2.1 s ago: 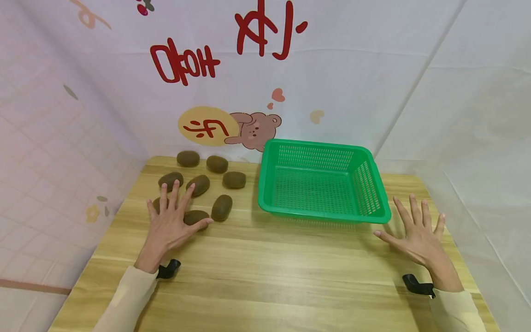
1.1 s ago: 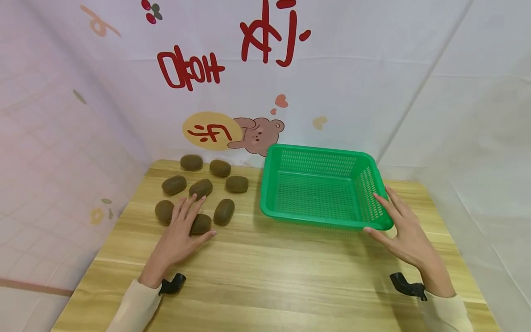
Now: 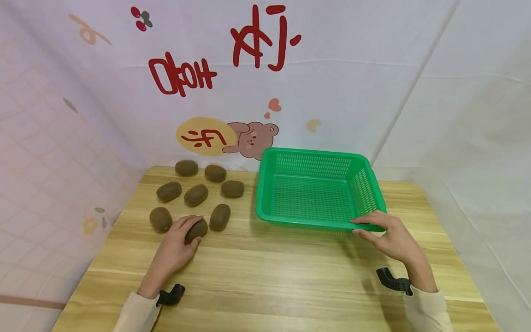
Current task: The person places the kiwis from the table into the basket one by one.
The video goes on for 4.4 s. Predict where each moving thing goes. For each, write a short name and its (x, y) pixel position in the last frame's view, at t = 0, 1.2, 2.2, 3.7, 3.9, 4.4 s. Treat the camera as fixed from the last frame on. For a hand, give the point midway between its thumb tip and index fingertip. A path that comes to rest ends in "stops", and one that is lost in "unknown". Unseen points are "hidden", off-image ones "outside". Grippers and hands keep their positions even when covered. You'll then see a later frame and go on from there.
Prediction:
brown kiwi: (196, 231) (197, 212) (224, 199) (265, 189) (271, 189) (332, 190)
left hand: (201, 228) (203, 211) (230, 197) (274, 187) (279, 187) (280, 189)

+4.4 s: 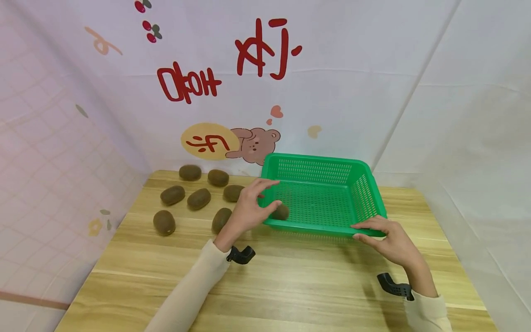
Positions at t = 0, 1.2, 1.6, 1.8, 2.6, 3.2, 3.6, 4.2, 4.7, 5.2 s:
brown kiwi: (221, 220) (221, 220) (221, 220) (221, 220) (222, 220) (224, 219) (226, 218) (233, 210) (236, 205) (242, 200)
left hand: (281, 193) (254, 195) (242, 201) (237, 204) (227, 219) (227, 219) (230, 217) (236, 209) (240, 204) (246, 199)

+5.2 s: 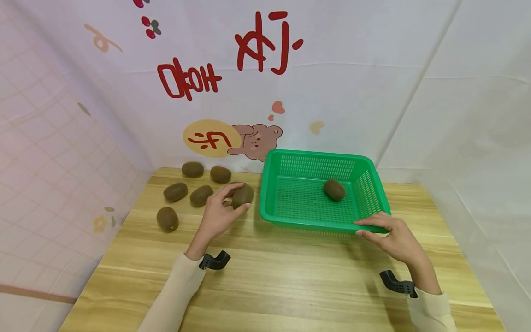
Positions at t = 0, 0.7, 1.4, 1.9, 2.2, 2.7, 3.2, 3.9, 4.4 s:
brown kiwi: (242, 196) (259, 190) (274, 186) (294, 208) stops
left hand: (247, 195) (264, 188) (279, 185) (274, 183) (266, 181) (251, 181) (234, 182) (204, 186) (188, 188)

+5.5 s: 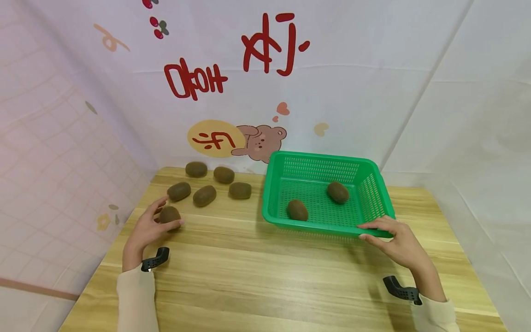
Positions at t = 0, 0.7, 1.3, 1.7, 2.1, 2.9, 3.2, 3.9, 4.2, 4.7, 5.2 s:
brown kiwi: (169, 217) (171, 218) (177, 216) (188, 211) (199, 205) (219, 196) (232, 189) (251, 181) (265, 178) (279, 171) (301, 190)
left hand: (173, 209) (174, 215) (181, 212) (189, 207) (200, 203) (222, 194) (234, 189) (257, 182) (270, 179) (285, 173) (288, 173)

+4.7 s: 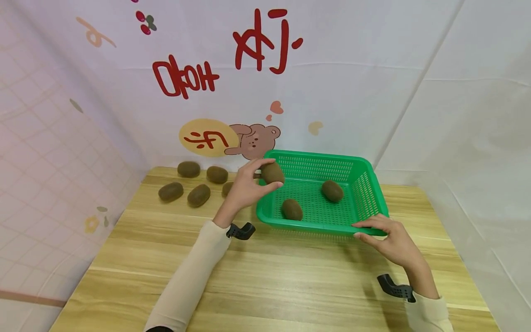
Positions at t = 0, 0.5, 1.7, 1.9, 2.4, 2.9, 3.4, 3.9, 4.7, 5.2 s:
brown kiwi: (272, 173) (298, 191) stops
brown kiwi: (198, 196) (198, 196) (198, 196) (198, 196) (198, 196) (198, 196) (200, 194) (201, 194) (213, 191) (230, 187)
left hand: (279, 173) (282, 173) (238, 169) (230, 170) (214, 177) (206, 186) (201, 192) (202, 193) (215, 190) (233, 186)

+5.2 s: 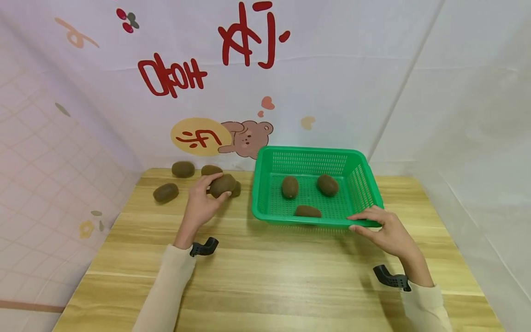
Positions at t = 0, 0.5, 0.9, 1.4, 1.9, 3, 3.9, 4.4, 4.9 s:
brown kiwi: (222, 185) (239, 181) (252, 179) (270, 181) (285, 204) stops
left hand: (227, 184) (244, 181) (258, 178) (276, 180) (273, 181) (244, 176) (234, 185) stops

